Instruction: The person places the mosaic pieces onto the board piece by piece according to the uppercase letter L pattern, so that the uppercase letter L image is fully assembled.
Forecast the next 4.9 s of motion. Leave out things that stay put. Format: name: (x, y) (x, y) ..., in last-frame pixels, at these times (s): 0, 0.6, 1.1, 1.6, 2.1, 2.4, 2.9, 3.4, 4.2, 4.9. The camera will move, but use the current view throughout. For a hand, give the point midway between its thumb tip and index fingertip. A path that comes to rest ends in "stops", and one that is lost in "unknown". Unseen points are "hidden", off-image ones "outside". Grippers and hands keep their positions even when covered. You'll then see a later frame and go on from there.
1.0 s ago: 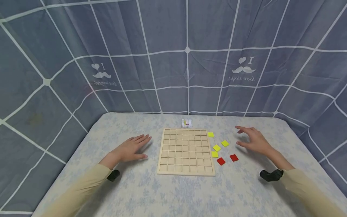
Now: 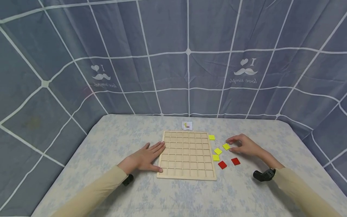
yellow square mosaic tile: (226, 146) (226, 147) (226, 145) (216, 140) (202, 138) (193, 138) (181, 138) stops
right hand: (226, 147) (227, 148) (226, 147) (216, 141) (202, 140) (193, 139) (181, 139) (179, 140) (179, 140) (198, 132)

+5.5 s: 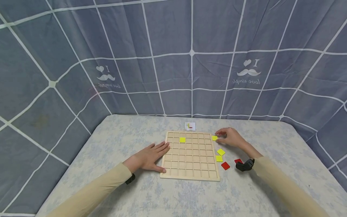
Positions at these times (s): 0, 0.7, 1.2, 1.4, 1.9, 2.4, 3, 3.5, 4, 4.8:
yellow square mosaic tile: (214, 138) (215, 138) (217, 139) (217, 138) (210, 138) (193, 140) (182, 144) stops
right hand: (214, 138) (215, 140) (217, 141) (217, 141) (209, 140) (193, 142) (182, 145) stops

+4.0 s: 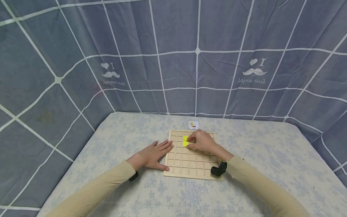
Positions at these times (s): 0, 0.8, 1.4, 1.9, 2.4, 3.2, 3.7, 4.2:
right hand: (185, 145) (185, 145) (196, 139) (215, 139) (226, 146) (225, 152) (224, 154) (227, 154)

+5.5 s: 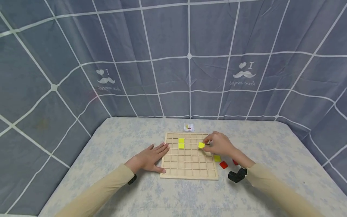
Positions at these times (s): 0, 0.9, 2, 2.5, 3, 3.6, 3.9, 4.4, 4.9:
yellow square mosaic tile: (201, 145) (181, 151) stops
right hand: (201, 147) (181, 153) (180, 154) (189, 146) (210, 148) (216, 158) (216, 159) (218, 158) (220, 158)

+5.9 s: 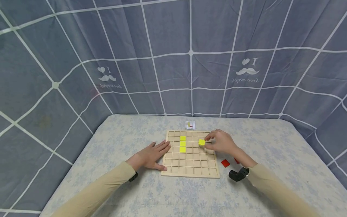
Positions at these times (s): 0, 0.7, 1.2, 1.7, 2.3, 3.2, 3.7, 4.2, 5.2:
yellow square mosaic tile: (202, 142) (183, 154) stops
red square mosaic tile: (226, 163) (226, 163) (226, 163) (226, 163) (226, 163) (226, 163) (226, 163) (225, 163) (222, 154)
right hand: (203, 144) (184, 156) (184, 157) (183, 157) (191, 151) (224, 146) (224, 159) (225, 163) (223, 155)

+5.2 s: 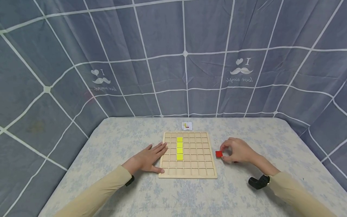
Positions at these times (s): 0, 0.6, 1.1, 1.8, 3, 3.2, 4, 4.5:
red square mosaic tile: (219, 154) (206, 149) (191, 152) (187, 157) stops
right hand: (220, 155) (207, 150) (193, 154) (188, 158) (206, 152) (213, 150) (236, 158) (236, 160)

